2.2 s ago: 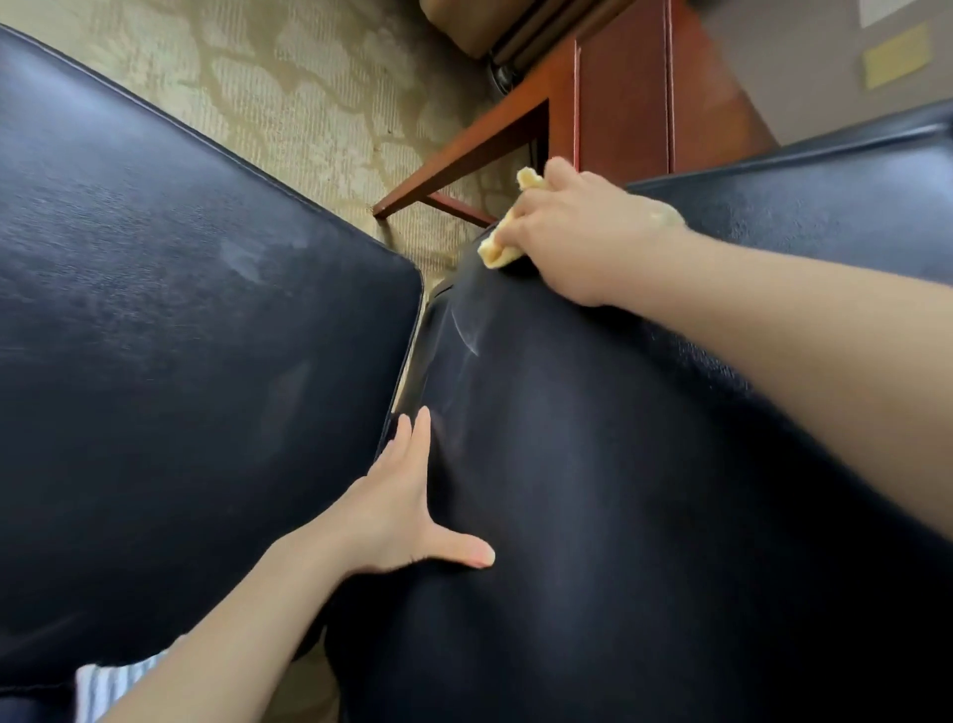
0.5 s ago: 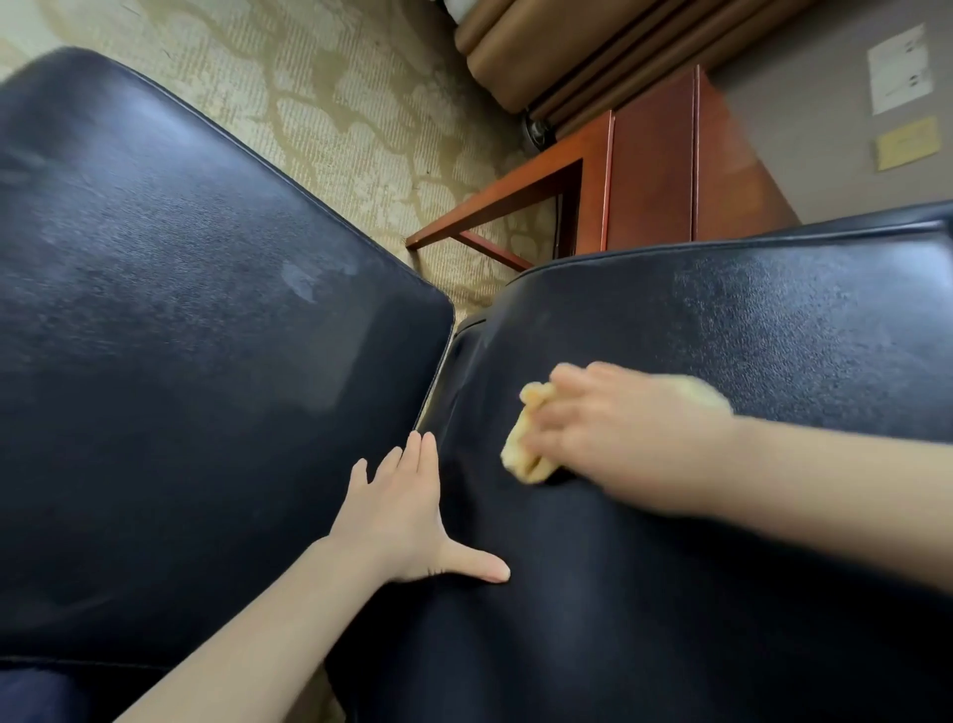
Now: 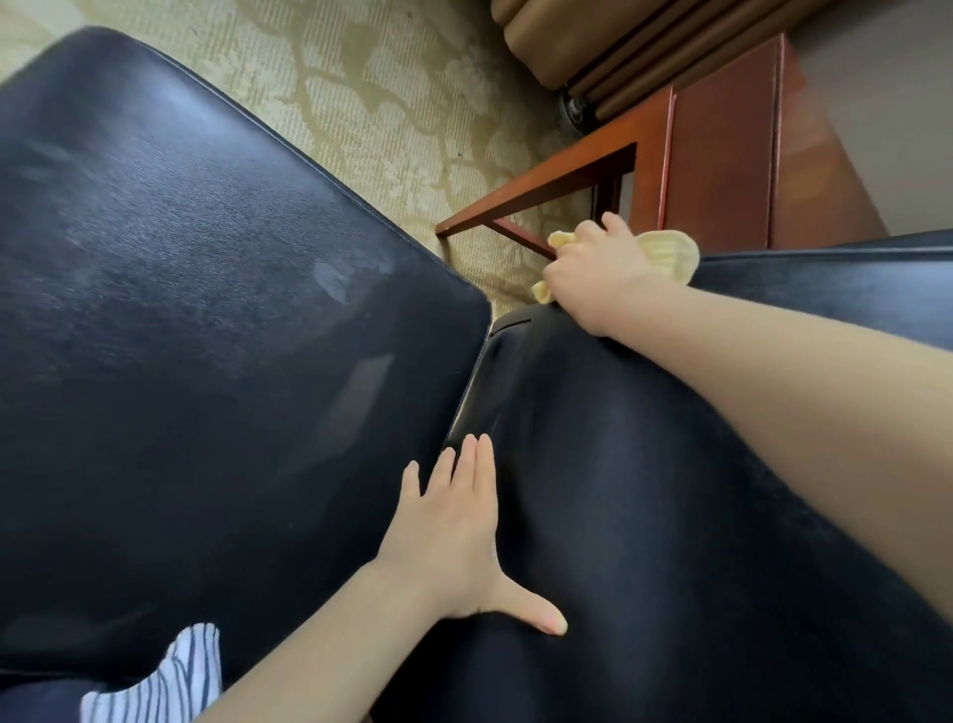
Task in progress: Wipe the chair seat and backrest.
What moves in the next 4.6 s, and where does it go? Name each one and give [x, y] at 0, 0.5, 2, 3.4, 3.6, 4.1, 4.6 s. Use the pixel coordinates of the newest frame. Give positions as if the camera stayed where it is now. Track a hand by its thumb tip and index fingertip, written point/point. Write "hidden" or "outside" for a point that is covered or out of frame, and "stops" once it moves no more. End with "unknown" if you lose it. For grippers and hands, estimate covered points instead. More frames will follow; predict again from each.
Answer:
yellow cloth: [625, 261] [511, 421] outside outside outside outside outside
left hand: [557, 620]/[479, 424] [468, 612]/[415, 427] outside/[885, 573] outside outside outside outside
right hand: [568, 301]/[559, 283] [462, 464]/[465, 459] outside outside outside outside outside

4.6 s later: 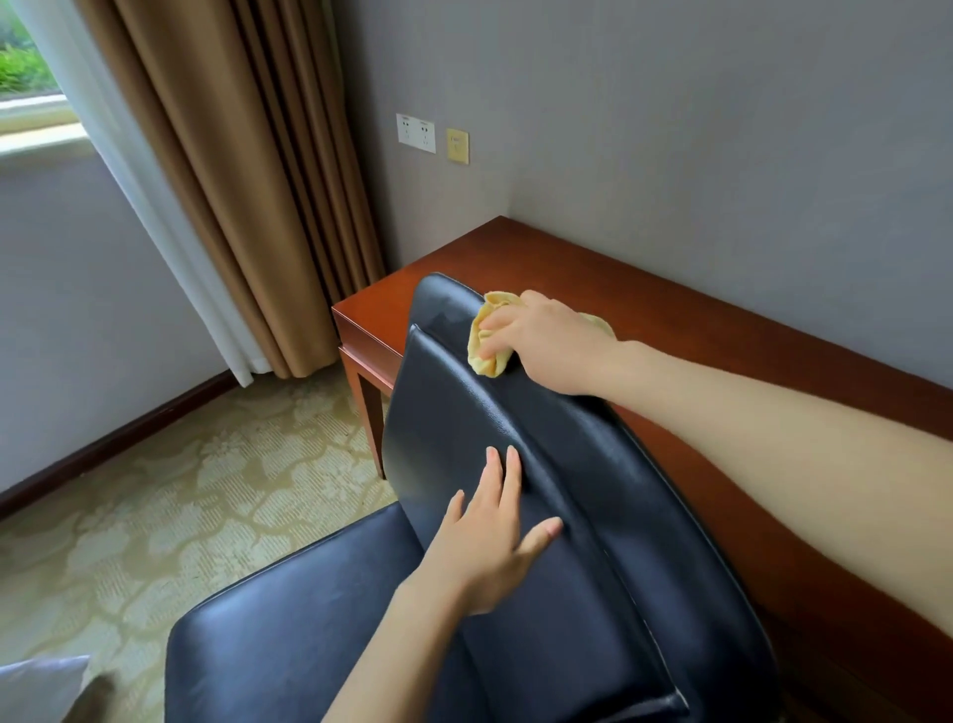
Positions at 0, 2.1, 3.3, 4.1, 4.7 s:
yellow cloth: [499, 331] [491, 316] [697, 540] [637, 694] [577, 721]
left hand: [552, 514]/[515, 443] [492, 438]/[483, 379] [619, 454]/[655, 417] [494, 668]/[515, 598] [468, 720]/[481, 664]
right hand: [531, 339]/[476, 354] [453, 354]/[455, 358] [674, 558]/[645, 560] [609, 697]/[582, 664] [551, 709]/[529, 683]

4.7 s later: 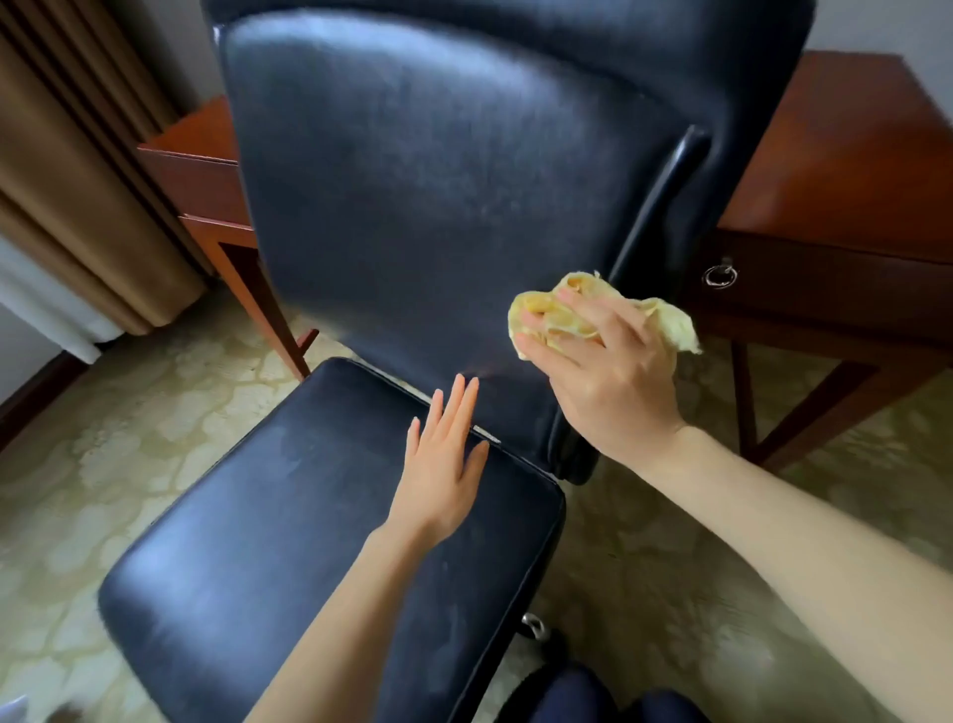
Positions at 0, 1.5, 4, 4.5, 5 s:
yellow cloth: [593, 316] [542, 407] [469, 394] [420, 347] [531, 390]
left hand: [481, 440]/[474, 375] [401, 471]/[392, 438] [401, 485]/[394, 450] stops
right hand: [561, 320]/[530, 318] [548, 416]/[520, 403] [468, 396]/[461, 395] [450, 353]/[452, 350] [533, 440]/[531, 432]

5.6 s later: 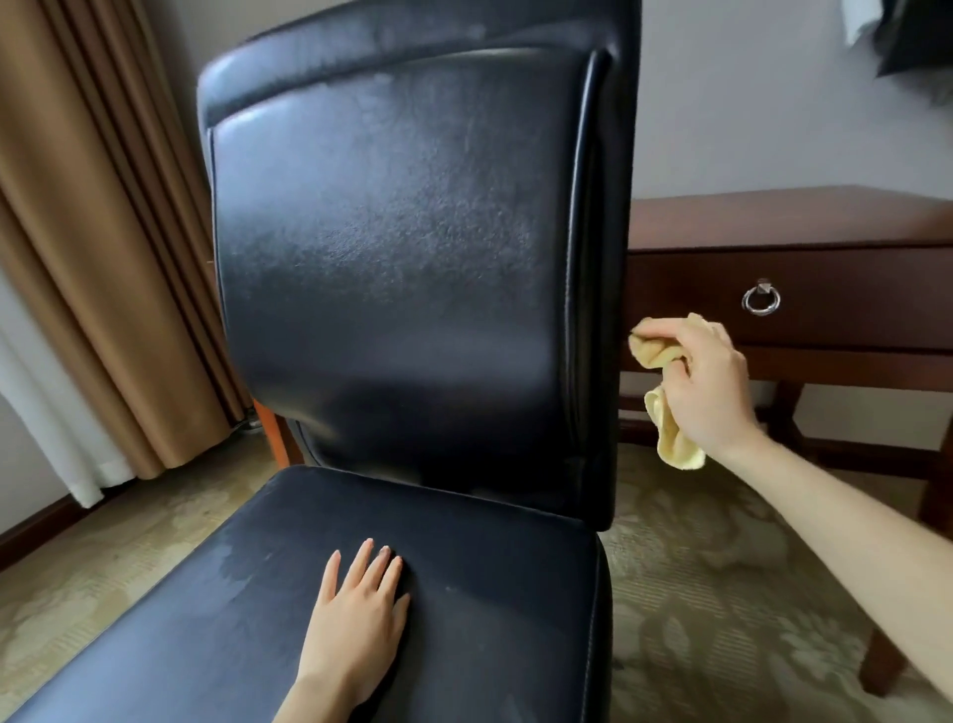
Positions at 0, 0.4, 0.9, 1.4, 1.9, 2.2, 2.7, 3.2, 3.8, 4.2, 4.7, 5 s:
yellow cloth: [667, 395] [648, 413] [690, 453] outside outside outside hidden hidden hidden hidden hidden hidden
black leather swivel chair: [410, 410] [415, 384] [448, 384] [603, 202] outside hidden hidden hidden hidden hidden hidden hidden
left hand: [415, 581]/[393, 596] [531, 420]/[529, 332] [591, 350]/[563, 243] outside outside unknown
right hand: [682, 364]/[636, 333] [628, 368]/[598, 322] [673, 394]/[633, 341] outside outside outside unknown

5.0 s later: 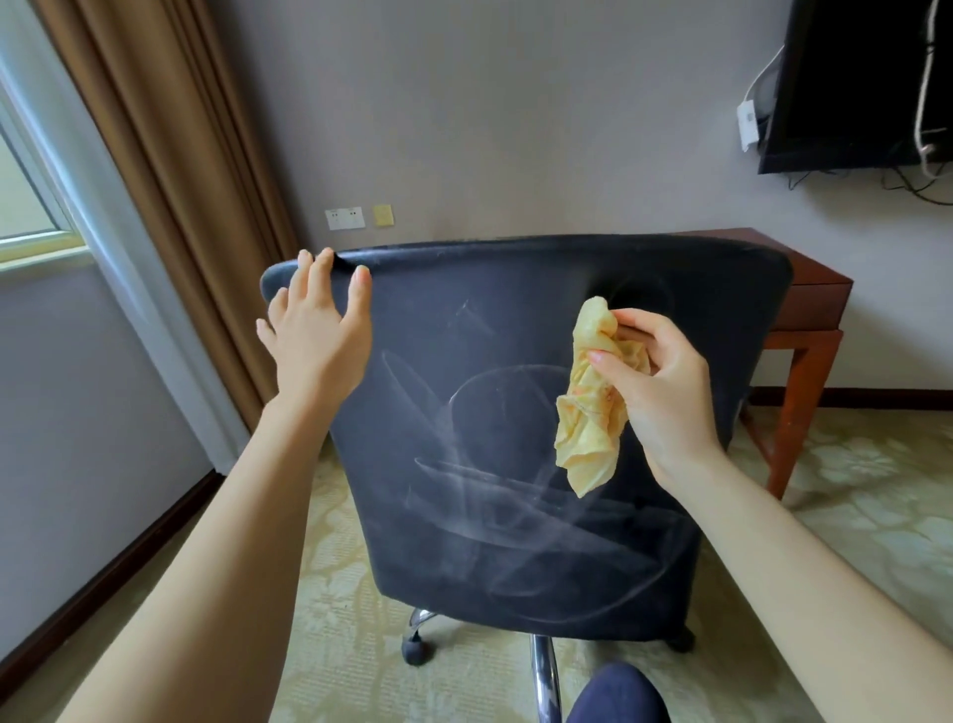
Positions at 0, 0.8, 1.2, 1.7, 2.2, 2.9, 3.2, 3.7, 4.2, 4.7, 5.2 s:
yellow cloth: [594, 397] [593, 508] [590, 539] [639, 521] [610, 499] [575, 277] [613, 289] [781, 290] [717, 239] [797, 278] [476, 311]
black leather swivel chair: [521, 447] [517, 419] [517, 419] [517, 419] [517, 419] [512, 411] [516, 405] [526, 406] stops
left hand: [356, 275]/[326, 251] [564, 458]/[588, 458] [588, 466]/[607, 488] [606, 512]/[620, 496] [587, 483]/[605, 449] [504, 246]/[536, 236] [507, 248]/[533, 233] [545, 247]/[564, 231] [547, 250]/[568, 232] [572, 251]/[591, 221] [445, 248]/[443, 227]
right hand: [593, 352]/[607, 313] [616, 489]/[613, 458] [626, 494]/[604, 471] [639, 490]/[644, 454] [623, 452]/[647, 442] [550, 291]/[584, 263] [609, 285]/[614, 288] [795, 271]/[807, 266] [722, 240]/[737, 217] [804, 267]/[831, 251] [501, 324]/[485, 291]

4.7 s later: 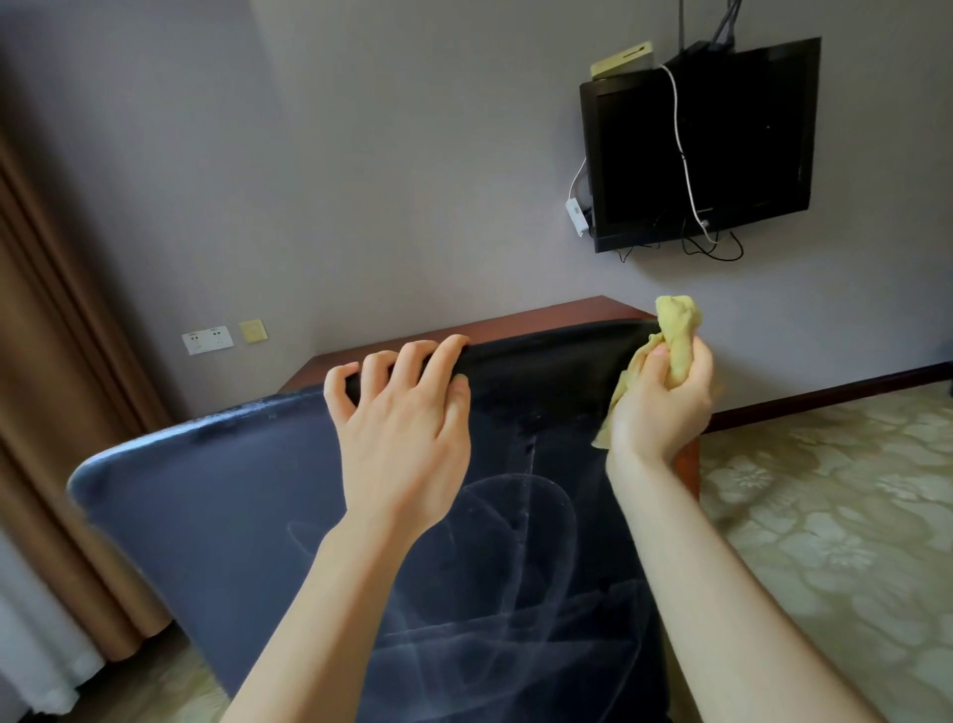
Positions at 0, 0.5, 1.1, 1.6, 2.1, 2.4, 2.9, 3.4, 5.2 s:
yellow cloth: [658, 355] [350, 454] [624, 399] [385, 386] [578, 395] [564, 387] [412, 439] [566, 353] [377, 566]
black leather swivel chair: [432, 552] [432, 553] [435, 543] [459, 532] [451, 531] [448, 537] [456, 567] [443, 572] [433, 575]
left hand: [444, 372]/[459, 334] [295, 394]/[295, 364] [297, 422]/[309, 388] [346, 423]/[370, 388] [304, 442]/[321, 406] [314, 442]/[334, 399] [315, 458]/[335, 400] [335, 500]/[331, 399] [260, 502]/[255, 450]
right hand: [661, 345]/[677, 327] [384, 461]/[356, 431] [612, 402]/[637, 381] [383, 425]/[392, 382] [575, 389]/[586, 378] [550, 386]/[561, 373] [407, 459]/[406, 433] [557, 352]/[574, 331] [358, 596]/[327, 600]

